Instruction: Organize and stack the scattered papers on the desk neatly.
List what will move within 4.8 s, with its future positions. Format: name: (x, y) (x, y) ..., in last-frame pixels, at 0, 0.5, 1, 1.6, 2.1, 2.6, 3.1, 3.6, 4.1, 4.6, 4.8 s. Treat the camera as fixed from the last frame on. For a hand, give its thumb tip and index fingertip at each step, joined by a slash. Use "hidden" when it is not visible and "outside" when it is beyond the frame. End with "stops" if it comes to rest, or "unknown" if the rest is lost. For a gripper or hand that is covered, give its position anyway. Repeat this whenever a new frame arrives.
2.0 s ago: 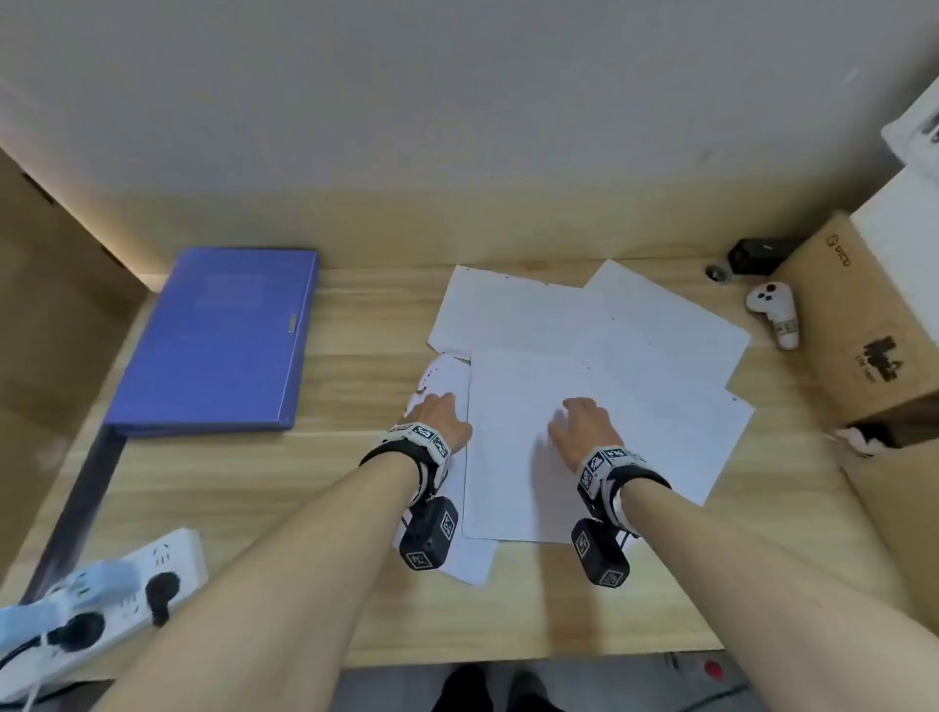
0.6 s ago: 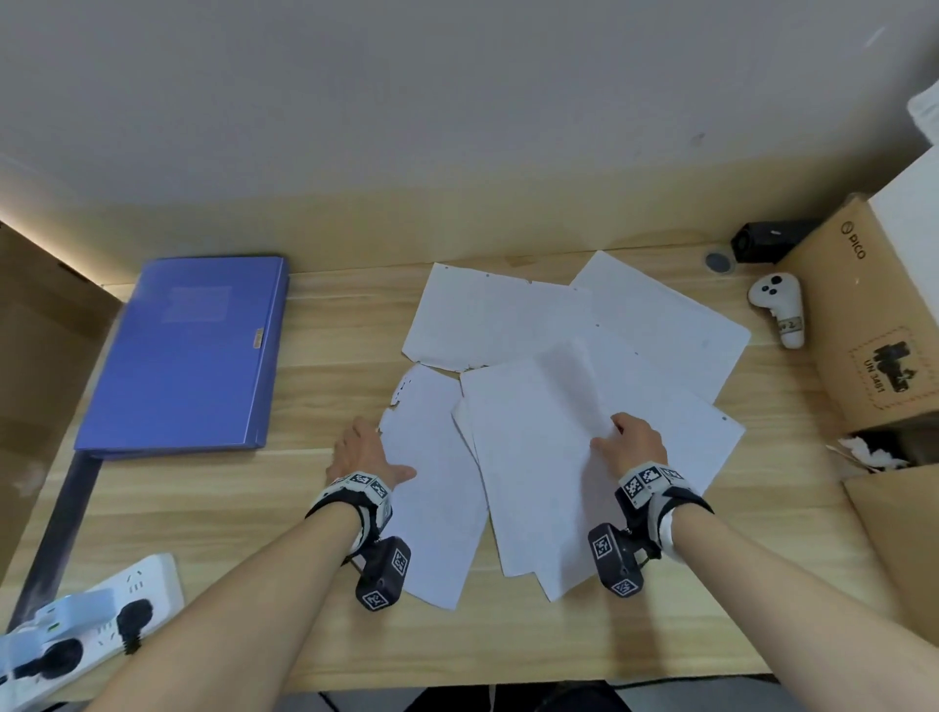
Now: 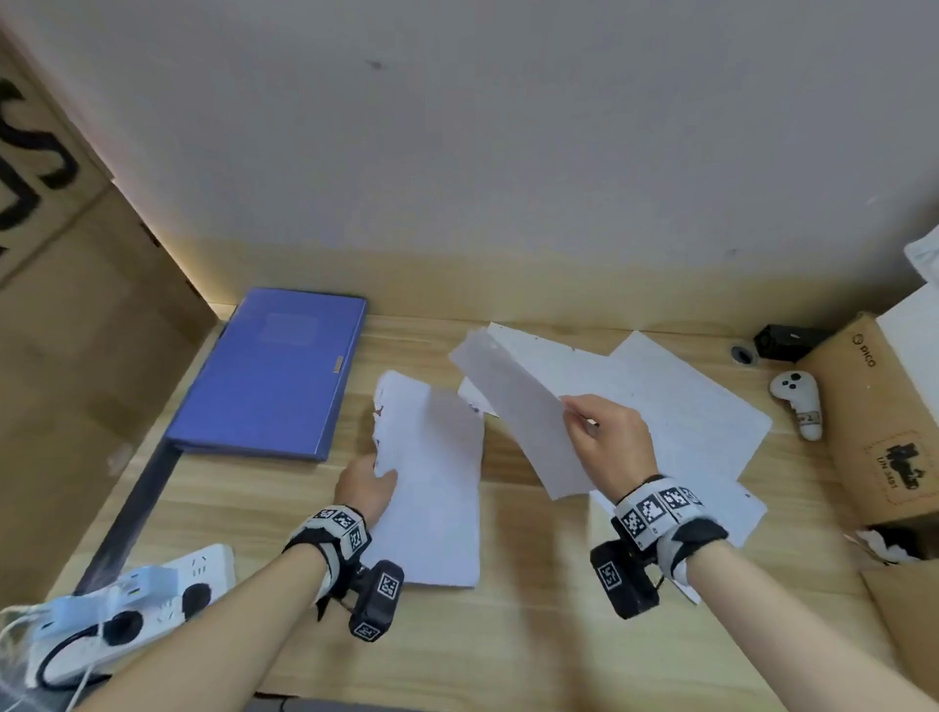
paper stack with printed table form: (687, 440) (687, 440) (687, 440) (687, 440) (687, 440) (658, 439) (679, 406) (672, 402) (705, 391) (768, 354) (738, 361)
torn-edged text sheet: (430, 477) (421, 379) (459, 487) (532, 552) (502, 542) (524, 565) stops
printed text sheets: (525, 411) (479, 488) (501, 566) (421, 482) (426, 502) (437, 464) stops
torn sheet with notched edge: (550, 364) (550, 364) (550, 364) (550, 364) (550, 364) (545, 369) (551, 366) (563, 380) (588, 339) (596, 389) (597, 412)
left hand: (394, 471)/(401, 473) (378, 440)/(400, 403) (456, 529)/(477, 505) (405, 537)/(416, 507) (409, 450)/(418, 456) (531, 415)/(553, 390) (546, 417)/(562, 385) (553, 371)/(568, 344) (576, 331)/(580, 327) (596, 431)/(608, 433) (589, 465)/(598, 464)
right hand: (572, 416)/(555, 408) (474, 563)/(461, 558) (516, 493)/(519, 506) (535, 466)/(529, 465) (509, 462)/(509, 451) (670, 454)/(682, 432) (699, 417)/(703, 418) (692, 402)/(710, 385) (741, 404)/(749, 410) (776, 387)/(780, 391) (747, 401)/(746, 400)

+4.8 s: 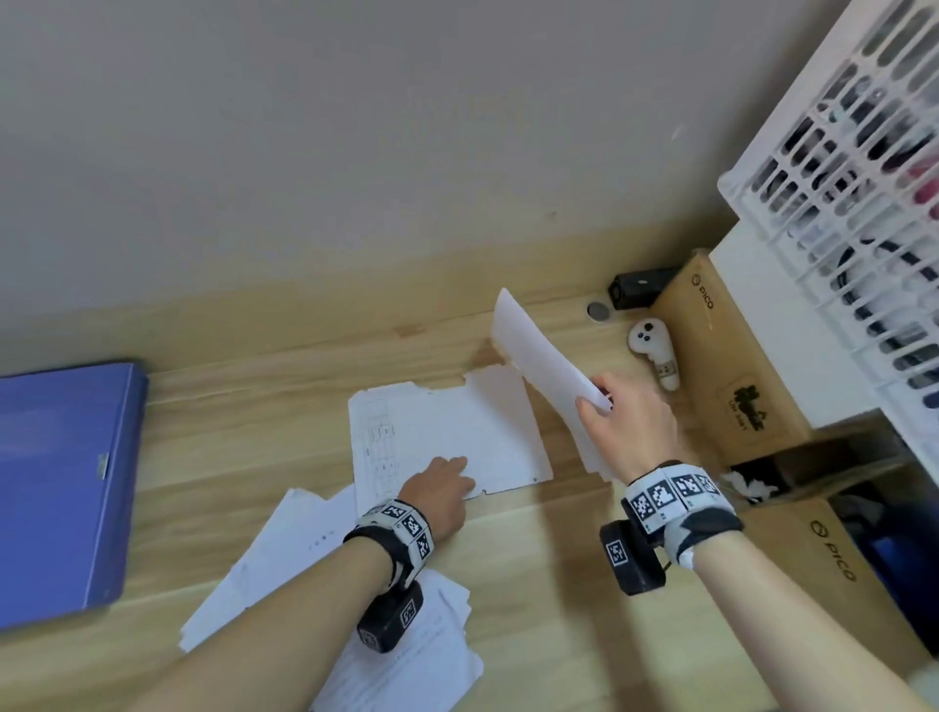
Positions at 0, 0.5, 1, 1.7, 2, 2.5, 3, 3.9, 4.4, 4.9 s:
paper stack with printed table form: (555, 379) (501, 438) (503, 451) (548, 424) (519, 443) (475, 441) (441, 464) (412, 501) (347, 602) (355, 572)
torn-edged text sheet: (396, 653) (396, 653) (396, 653) (396, 653) (396, 653) (396, 653) (371, 618) (360, 619) (304, 624) (318, 628)
printed text sheets: (271, 565) (271, 565) (271, 565) (271, 565) (271, 565) (271, 565) (221, 608) (245, 560) (246, 568) (261, 566)
torn sheet with notched edge: (445, 437) (401, 427) (406, 430) (387, 422) (387, 422) (373, 438) hidden hidden hidden hidden
left hand: (451, 498)/(465, 487) (422, 505)/(448, 497) (445, 478)/(445, 459) (442, 464)/(441, 459) (435, 458)/(439, 447) (421, 465)/(426, 455) (284, 531)/(294, 519) (320, 547)/(330, 515) (268, 618)/(260, 606) (274, 604)/(276, 599)
right hand: (587, 401)/(586, 398) (486, 486)/(485, 488) (534, 445)/(563, 415) (612, 424)/(615, 439) (587, 430)/(593, 443) (522, 415)/(529, 417) (481, 439)/(504, 429) (473, 466)/(479, 450) (420, 551)/(427, 542) (430, 520)/(432, 495)

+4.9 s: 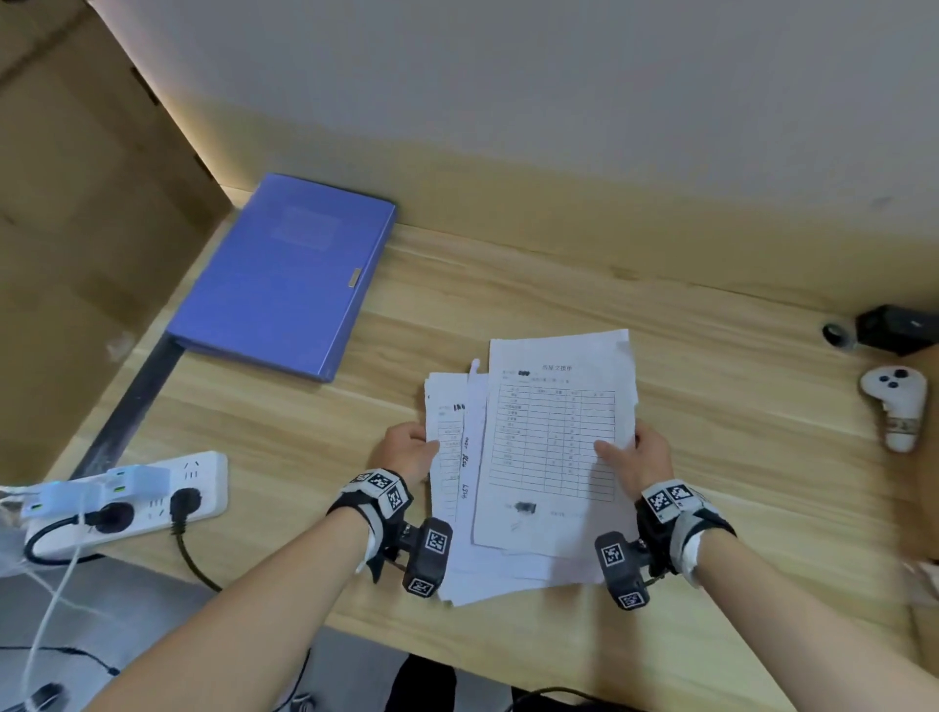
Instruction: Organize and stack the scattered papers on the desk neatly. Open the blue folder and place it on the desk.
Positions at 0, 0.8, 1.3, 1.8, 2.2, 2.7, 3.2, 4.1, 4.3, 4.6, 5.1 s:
paper stack with printed table form: (550, 448) (543, 465) (519, 472) (562, 366) (604, 418) (598, 449) (611, 441) (624, 458) (629, 457) (634, 461) (642, 444)
left hand: (435, 447)/(438, 444) (448, 430)/(442, 443) (477, 442)/(480, 430) (502, 351)/(509, 336) (565, 407)/(567, 372) (571, 436)/(569, 402) (576, 414)/(570, 399) (587, 431)/(592, 424) (585, 424)/(580, 425) (553, 405)/(549, 412) (401, 295)/(406, 290)
right hand: (599, 446)/(606, 427) (608, 444)/(613, 460) (575, 453)/(579, 465) (617, 375)/(627, 364) (653, 440)/(674, 410) (654, 458)/(687, 432) (666, 433)/(681, 419) (695, 418)/(704, 417) (699, 419)/(712, 408) (700, 400)/(720, 376) (516, 338)/(527, 324)

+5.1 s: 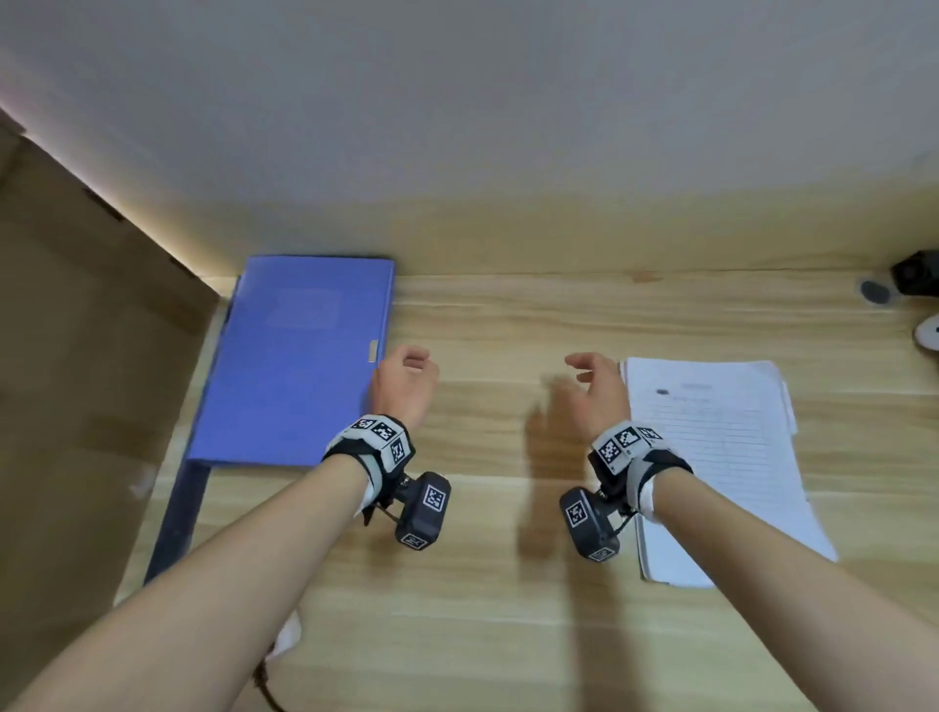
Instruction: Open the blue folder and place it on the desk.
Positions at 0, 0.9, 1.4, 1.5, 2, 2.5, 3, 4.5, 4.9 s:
blue box folder: (298, 357) (318, 355) (457, 375) (485, 393) (530, 432) (528, 427) (532, 428) (438, 425) (442, 425)
left hand: (430, 364)/(432, 355) (259, 385)/(234, 367) (387, 405)/(366, 381) (420, 423)/(397, 396) (494, 470)/(464, 435) (614, 478)/(566, 459) (618, 450)/(591, 466) (384, 500)/(379, 455) (402, 474)/(399, 468)
right hand: (560, 379)/(566, 360) (369, 401)/(372, 364) (526, 433)/(515, 383) (558, 453)/(546, 400) (626, 473)/(617, 448) (685, 451)/(671, 443) (664, 444)/(653, 439) (594, 491)/(587, 469) (592, 482)/(581, 471)

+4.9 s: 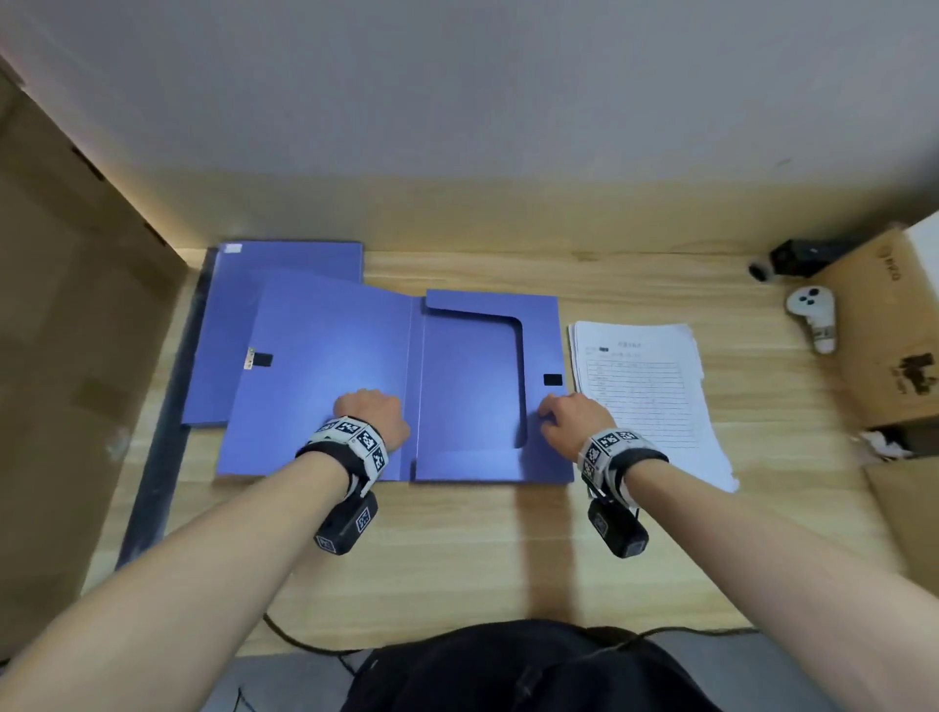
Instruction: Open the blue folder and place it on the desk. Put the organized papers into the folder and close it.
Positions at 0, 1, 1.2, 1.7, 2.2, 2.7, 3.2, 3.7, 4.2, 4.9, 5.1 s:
blue box folder: (418, 385) (398, 383) (398, 383) (398, 383) (398, 383) (409, 388) (423, 390) (427, 383) (409, 373) stops
paper stack with printed table form: (646, 404) (641, 414) (642, 414) (655, 364) (559, 343) (416, 367) (353, 367) (374, 371) (398, 378) (436, 376) (457, 375)
left hand: (389, 419)/(384, 417) (613, 442)/(602, 433) (613, 439)/(601, 433) (616, 410)/(601, 405) (533, 382)/(523, 378) (369, 409)/(368, 401) (286, 400)/(293, 403) (317, 404)/(322, 396) (353, 413)/(350, 408) (396, 400)/(395, 394) (417, 402)/(418, 396)
right hand: (552, 419)/(542, 414) (692, 428)/(704, 427) (698, 428)/(706, 415) (720, 396)/(717, 383) (613, 365)/(614, 352) (528, 386)/(524, 375) (532, 388)/(519, 384) (532, 385)/(517, 380) (451, 372)/(437, 340) (481, 359)/(480, 346) (505, 357)/(501, 328)

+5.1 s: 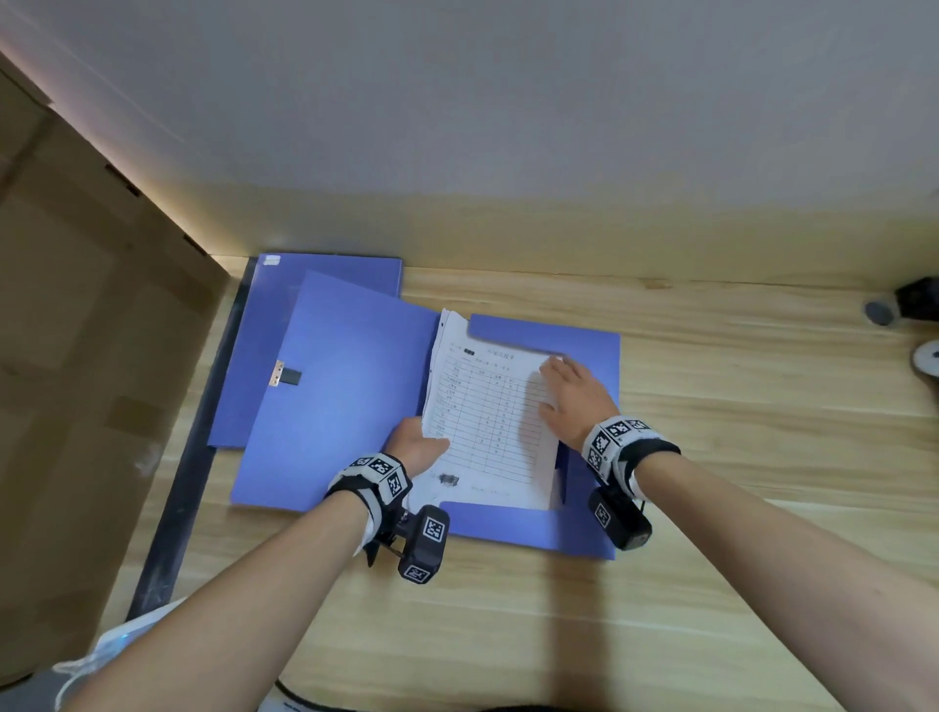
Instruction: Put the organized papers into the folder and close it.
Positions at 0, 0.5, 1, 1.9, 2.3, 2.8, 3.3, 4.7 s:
blue box folder: (437, 414) (448, 417) (456, 419) (453, 419) (455, 421) (457, 431) (458, 431) (516, 458)
paper stack with printed table form: (493, 414) (506, 422) (523, 424) (527, 428) (525, 425) (528, 431) (527, 427) (530, 435)
left hand: (444, 445)/(448, 435) (462, 427)/(458, 418) (491, 435)/(485, 427) (517, 388)/(494, 369) (487, 412)/(471, 398) (483, 503)/(476, 520) (498, 472)/(487, 460) (406, 448)/(434, 420)
right hand: (547, 404)/(546, 368) (596, 407)/(603, 362) (591, 416)/(606, 365) (595, 424)/(614, 376) (595, 421)/(612, 374) (595, 457)/(618, 406) (596, 461)/(619, 409) (581, 500)/(608, 428)

